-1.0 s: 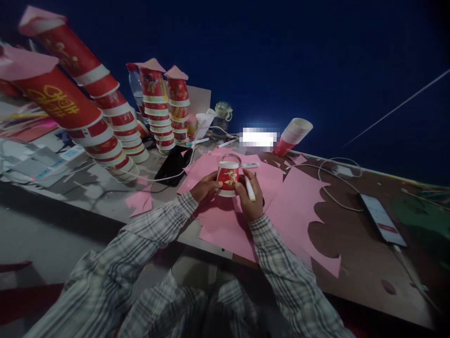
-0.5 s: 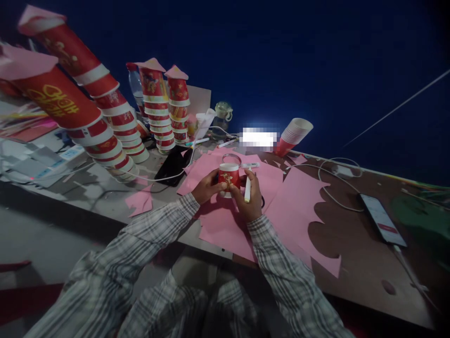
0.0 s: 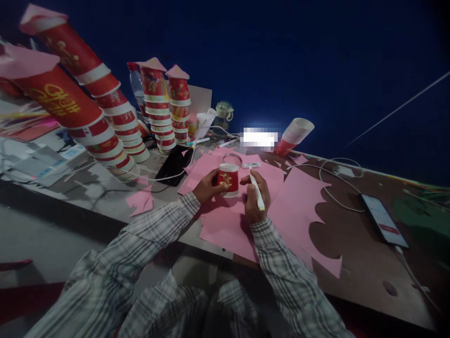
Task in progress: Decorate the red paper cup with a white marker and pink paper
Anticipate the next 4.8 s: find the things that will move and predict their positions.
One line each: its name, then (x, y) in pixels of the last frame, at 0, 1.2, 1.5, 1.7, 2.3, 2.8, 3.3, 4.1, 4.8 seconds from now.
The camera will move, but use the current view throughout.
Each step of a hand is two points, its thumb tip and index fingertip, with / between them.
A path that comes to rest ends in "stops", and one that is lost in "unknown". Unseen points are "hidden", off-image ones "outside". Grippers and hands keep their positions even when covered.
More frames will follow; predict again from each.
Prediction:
white marker: (257, 192) (250, 197) (251, 196) (253, 194) (251, 196) (254, 196) (254, 194) (253, 187) (247, 187)
right hand: (251, 185)/(249, 171) (242, 189)/(238, 183) (244, 188)/(239, 180) (246, 186)/(242, 179) (242, 189)/(239, 181) (246, 186)/(242, 180) (246, 186)/(242, 179) (245, 178)/(246, 171) (233, 185)/(241, 170)

